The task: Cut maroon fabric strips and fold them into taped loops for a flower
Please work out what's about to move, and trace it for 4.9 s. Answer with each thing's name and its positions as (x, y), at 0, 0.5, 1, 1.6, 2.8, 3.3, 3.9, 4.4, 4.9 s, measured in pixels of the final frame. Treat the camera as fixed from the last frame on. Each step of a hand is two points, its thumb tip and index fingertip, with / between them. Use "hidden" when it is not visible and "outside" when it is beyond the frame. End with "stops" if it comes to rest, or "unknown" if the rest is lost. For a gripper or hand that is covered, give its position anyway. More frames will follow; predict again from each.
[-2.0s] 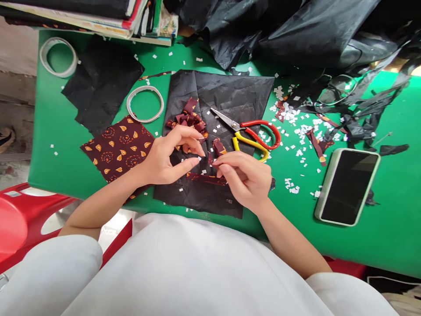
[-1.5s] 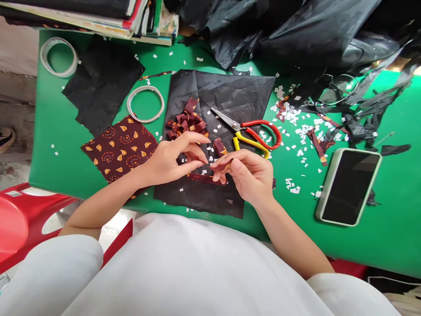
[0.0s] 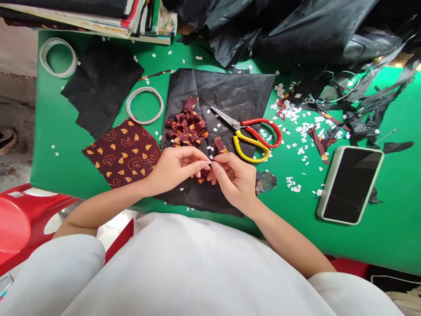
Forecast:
left hand: (209, 165)/(209, 164) (209, 164)/(207, 164) (207, 164)/(206, 167) (205, 164)/(204, 165) (207, 168)/(203, 167) (208, 171)/(203, 176) (206, 165)/(200, 172) (206, 168)/(199, 175) (206, 169)/(202, 176)
right hand: (212, 164)/(211, 167) (213, 166)/(207, 168) (211, 169)/(206, 171) (212, 168)/(205, 172) (211, 167)/(209, 172) (213, 169)/(213, 180) (213, 169)/(209, 167) (213, 170)/(213, 169) (209, 170)/(208, 173)

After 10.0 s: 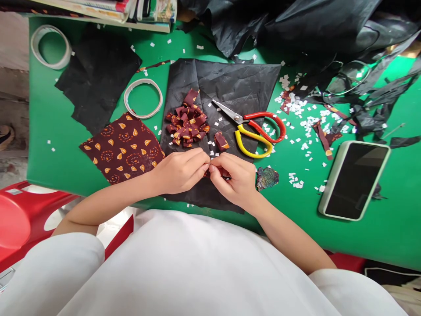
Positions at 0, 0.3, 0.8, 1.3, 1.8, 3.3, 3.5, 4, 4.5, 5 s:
left hand: (206, 165)/(205, 168) (206, 165)/(205, 171) (206, 167)/(203, 173) (206, 167)/(203, 174) (205, 167)/(204, 174) (205, 166)/(202, 174) (206, 166)/(202, 174) (206, 168)/(200, 174) (207, 170)/(200, 176) (204, 167)/(196, 176)

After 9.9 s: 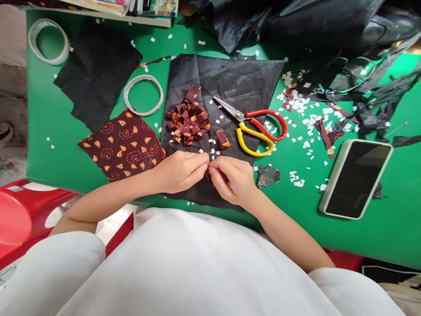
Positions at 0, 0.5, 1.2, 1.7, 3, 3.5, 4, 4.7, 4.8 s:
left hand: (206, 164)/(202, 172) (205, 165)/(203, 173) (205, 166)/(196, 176) (201, 166)/(193, 176) (206, 166)/(199, 176) stops

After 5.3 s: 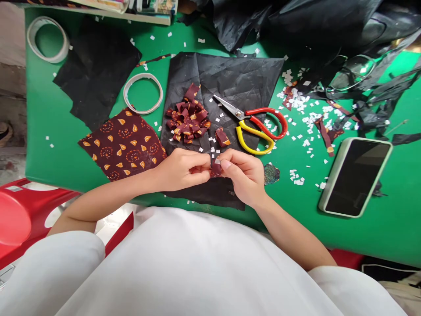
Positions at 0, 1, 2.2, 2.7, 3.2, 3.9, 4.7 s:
maroon patterned fabric strip: (216, 169) (215, 168) (213, 164) (213, 165) (213, 169) (232, 152) (234, 137)
left hand: (208, 169)/(198, 174) (209, 183)/(220, 184) (217, 161)/(209, 164) (219, 159)/(208, 165) (219, 165)/(208, 168) (201, 152)/(203, 143) (207, 165)/(205, 165)
right hand: (220, 160)/(219, 173) (221, 154)/(218, 165) (219, 157)/(211, 158) (217, 158)/(209, 160) (209, 169)/(210, 173) (243, 140)/(237, 149) (249, 128)/(241, 123)

